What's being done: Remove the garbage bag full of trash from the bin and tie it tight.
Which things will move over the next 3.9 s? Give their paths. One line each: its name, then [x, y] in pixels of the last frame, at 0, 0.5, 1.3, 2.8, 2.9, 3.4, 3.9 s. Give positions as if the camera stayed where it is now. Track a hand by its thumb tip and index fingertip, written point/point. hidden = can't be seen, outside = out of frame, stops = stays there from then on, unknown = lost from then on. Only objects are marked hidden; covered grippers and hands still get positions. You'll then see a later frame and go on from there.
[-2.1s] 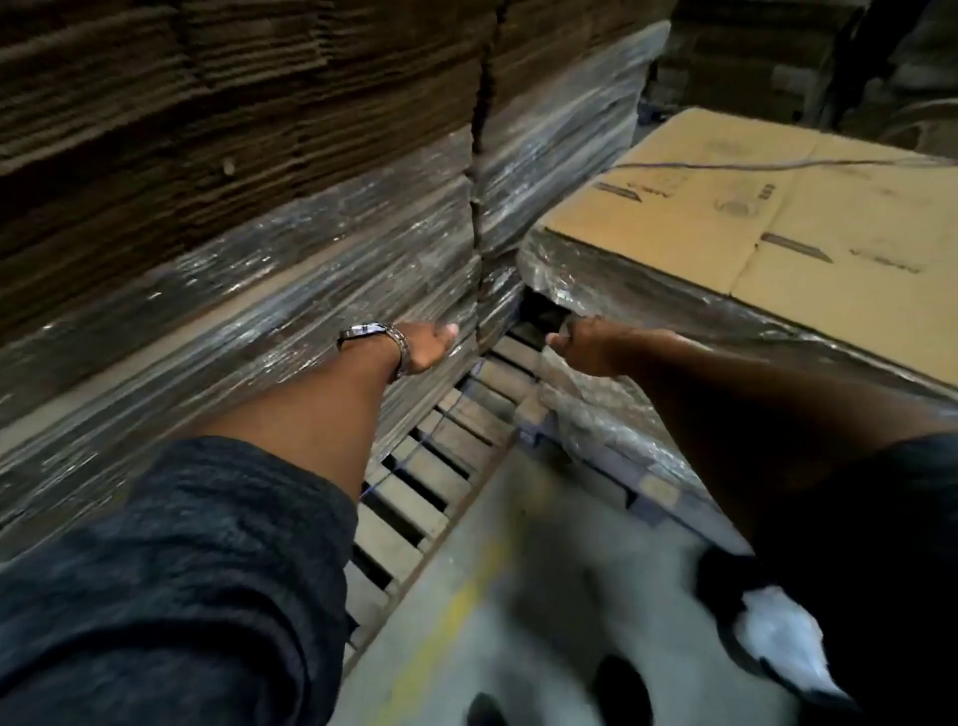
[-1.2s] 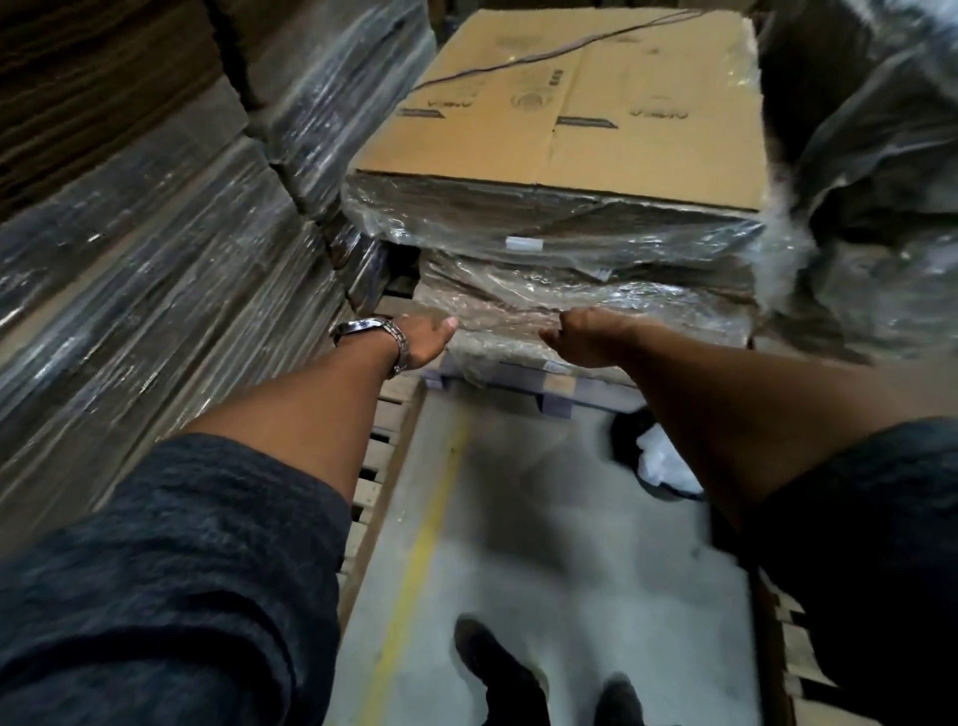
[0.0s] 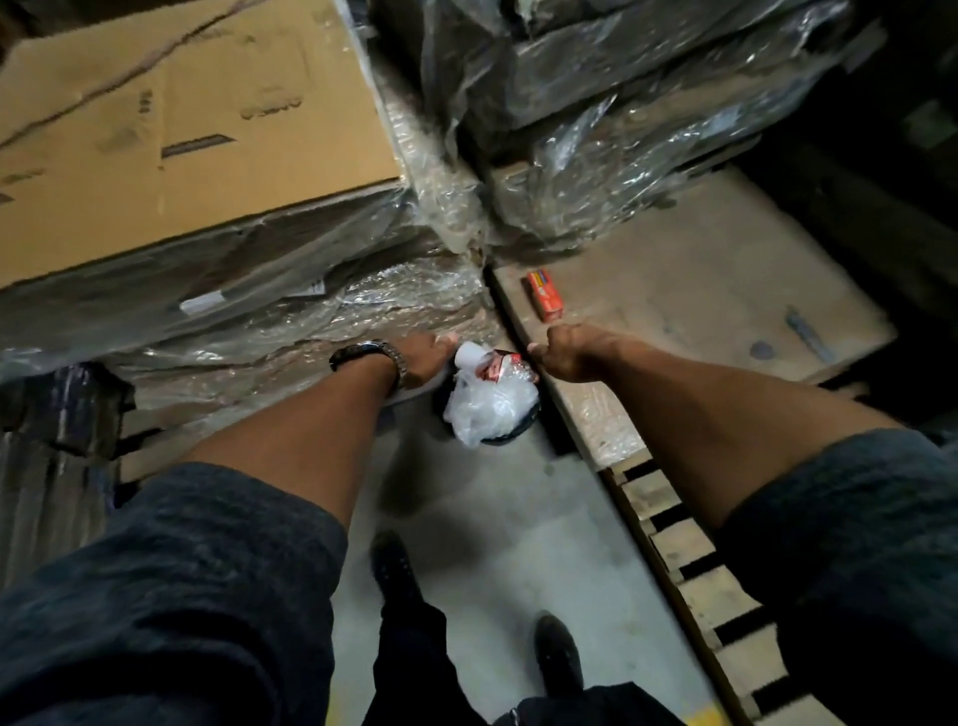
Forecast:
black garbage bag full of trash: [491, 401] [491, 401] [491, 401] [491, 401] [491, 401] [488, 415] [502, 475]
left hand: [458, 334]/[430, 347] [422, 289]/[417, 298] [464, 300]/[451, 313] [445, 361]/[452, 378] [440, 356]/[450, 377] [440, 353]/[458, 380] [464, 386]/[475, 418]
right hand: [533, 341]/[557, 341] [476, 320]/[505, 331] [521, 340]/[542, 356] [541, 419]/[537, 428] [548, 416]/[542, 428] [554, 417]/[535, 420] [566, 503]/[541, 495]

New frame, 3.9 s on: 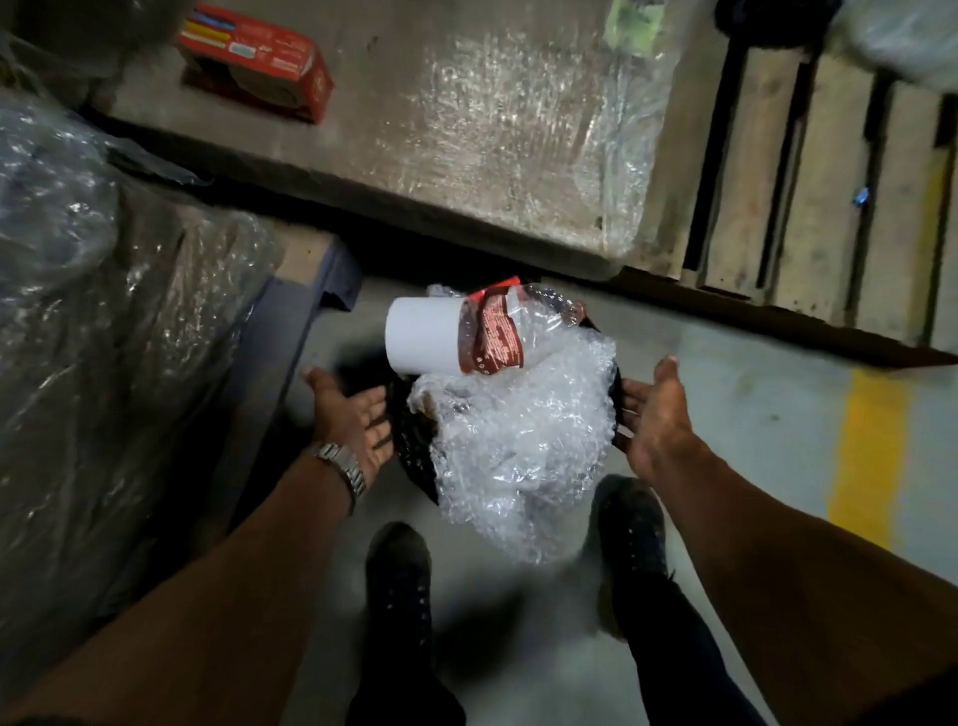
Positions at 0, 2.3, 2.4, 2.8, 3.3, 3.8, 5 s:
black garbage bag full of trash: [506, 412] [646, 499] [655, 503] [652, 502] [652, 507] [635, 501] [654, 535]
right hand: [664, 357]/[606, 383] [773, 569]/[710, 541] [753, 562]/[707, 537] [721, 586]/[709, 567] [707, 577]/[706, 571] [684, 585]/[672, 568] [613, 655]/[563, 631]

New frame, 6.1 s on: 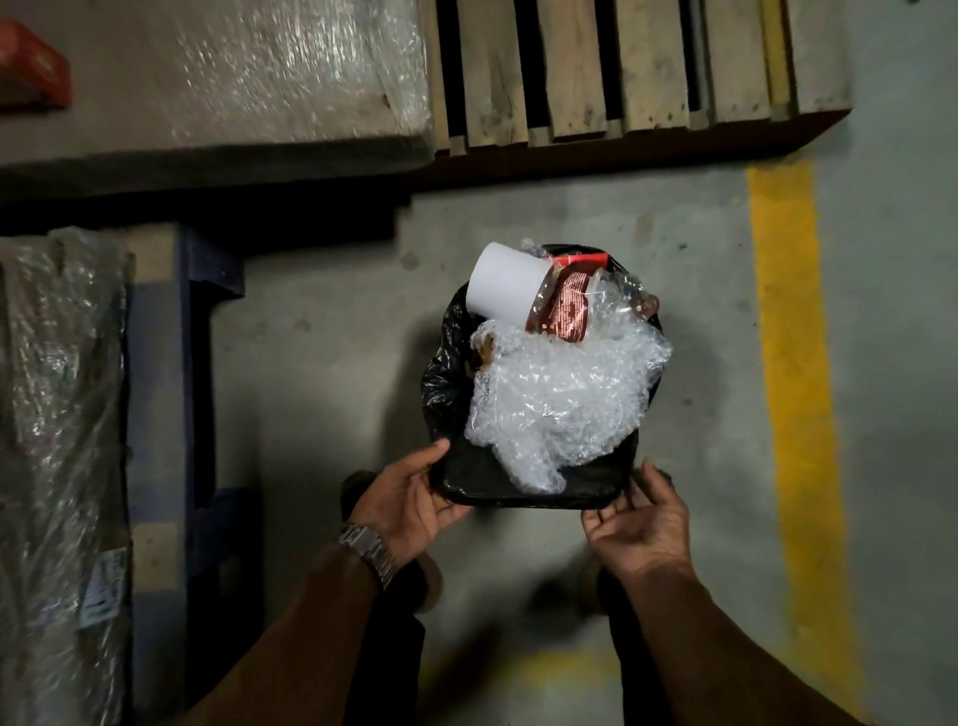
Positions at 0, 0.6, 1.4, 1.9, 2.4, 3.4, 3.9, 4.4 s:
black garbage bag full of trash: [542, 377] [553, 360] [551, 370] [558, 356] [547, 364] [547, 345] [567, 358] [576, 349]
left hand: [452, 448]/[472, 442] [436, 333]/[431, 330] [452, 306]/[436, 324] [437, 252]/[454, 254] [459, 253]/[451, 263] [397, 249]/[398, 238] [554, 312]/[567, 297] [578, 364]/[596, 296]
right hand: [631, 457]/[621, 461] [663, 405]/[682, 389] [659, 353]/[666, 362] [679, 329]/[684, 319] [661, 291]/[683, 292] [702, 285]/[692, 271] [606, 347]/[601, 324] [592, 330]/[571, 333]

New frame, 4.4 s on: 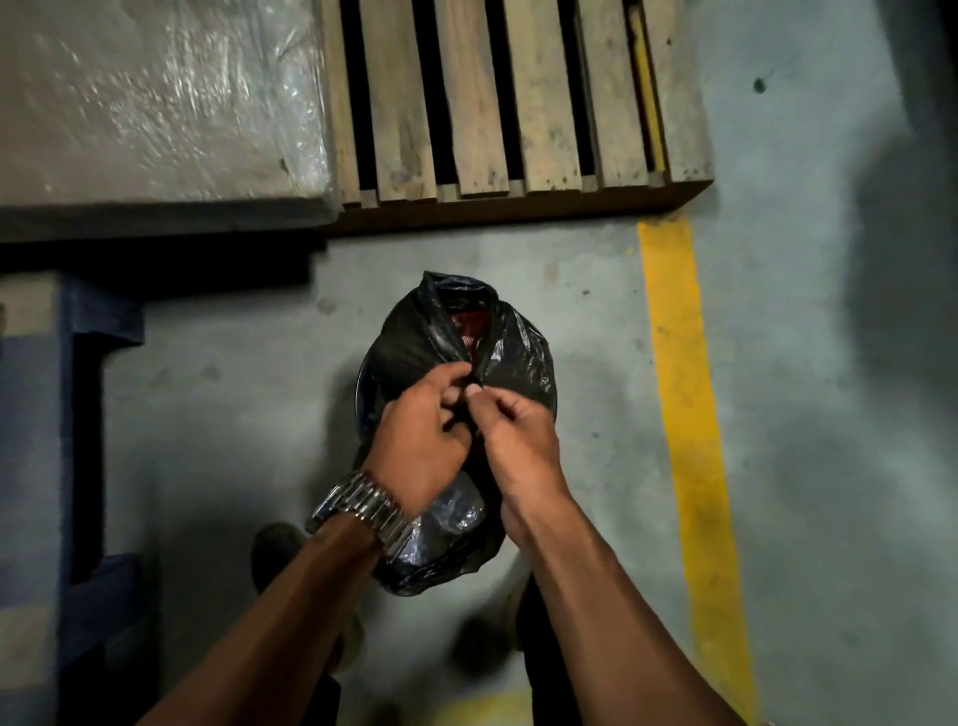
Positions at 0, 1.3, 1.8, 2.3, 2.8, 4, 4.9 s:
black garbage bag full of trash: [457, 412] [459, 411] [476, 387] [467, 396] [458, 405] [453, 393] [454, 382]
left hand: [459, 425]/[475, 361] [355, 530]/[343, 507] [459, 367]/[466, 355] [472, 400]/[492, 370] [457, 417]/[464, 384] [401, 411]/[398, 399] [455, 387]/[459, 389]
right hand: [471, 393]/[450, 397] [490, 375]/[491, 364] [459, 418]/[454, 404] [468, 424]/[458, 406] [489, 414]/[478, 377] [519, 432]/[512, 417] [433, 442]/[427, 436]

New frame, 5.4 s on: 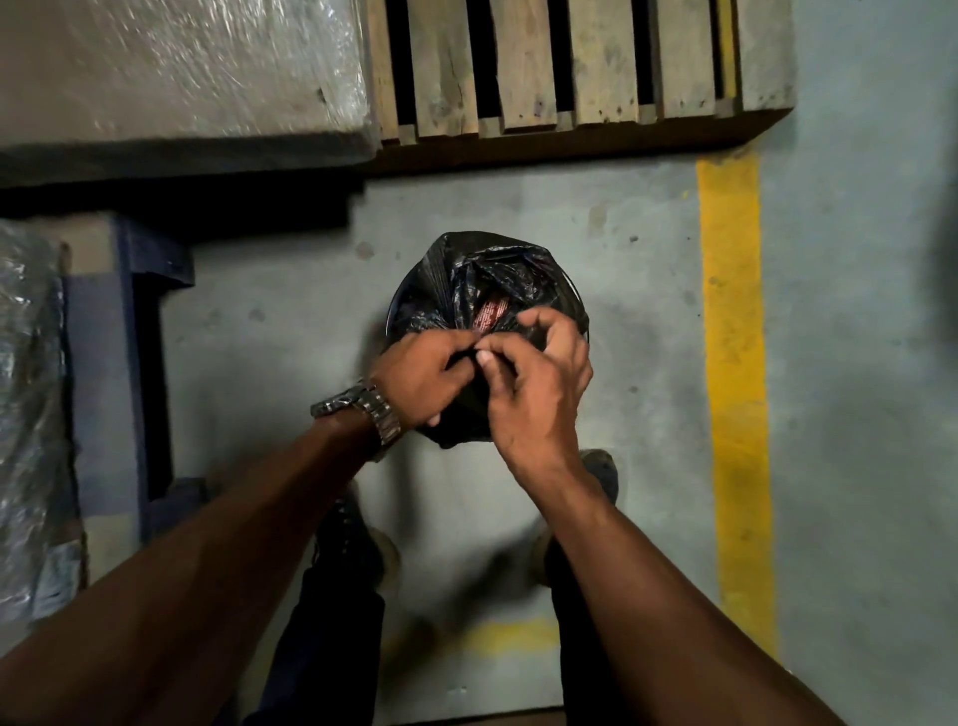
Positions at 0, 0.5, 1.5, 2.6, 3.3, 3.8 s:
black garbage bag full of trash: [486, 326] [476, 329] [488, 331] [484, 340] [477, 342] [467, 346]
left hand: [476, 357]/[488, 370] [449, 337]/[471, 351] [450, 300]/[444, 302] [447, 309]/[443, 318] [465, 317]/[449, 323] [436, 338]/[430, 335]
right hand: [487, 352]/[479, 341] [483, 358]/[473, 336] [488, 367]/[494, 370] [505, 342]/[501, 336] [484, 313]/[470, 312] [466, 341]/[460, 332]

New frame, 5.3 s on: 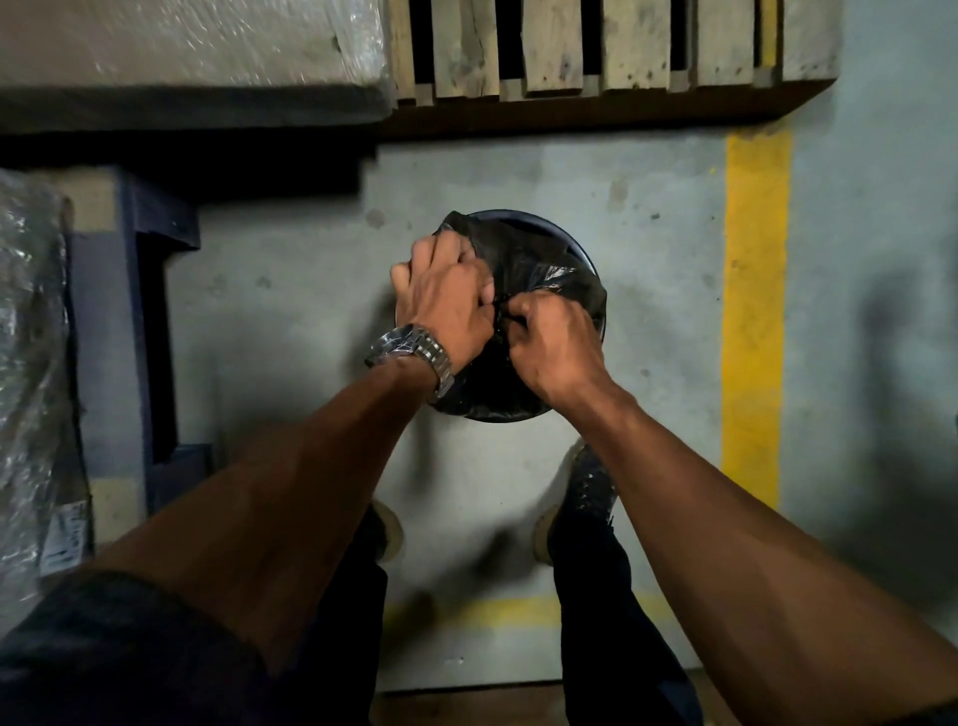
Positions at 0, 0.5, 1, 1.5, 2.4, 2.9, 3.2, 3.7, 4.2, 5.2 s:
black garbage bag full of trash: [503, 311] [502, 309] [502, 310] [491, 316] [486, 323] [486, 324] [491, 322] [477, 325] [487, 324] [477, 340]
round dark blue bin: [503, 314] [503, 314] [503, 314] [503, 314] [503, 314] [503, 314] [503, 314] [503, 314] [503, 314] [467, 342]
left hand: [477, 300]/[488, 298] [475, 344]/[494, 308] [483, 307]/[488, 315] [479, 324]/[487, 311] [487, 316]/[483, 320] [473, 361]/[473, 352] [488, 336]/[483, 340] [479, 367]/[488, 340] [489, 343]/[482, 334] [478, 341]/[476, 344]
right hand: [517, 324]/[517, 337] [501, 314]/[495, 315] [508, 356]/[515, 315] [511, 346]/[507, 336] [500, 348]/[504, 344] [495, 344]/[495, 342] [493, 370]/[505, 353] [499, 350]/[497, 347] [539, 373]/[549, 332] [508, 428]/[507, 433]

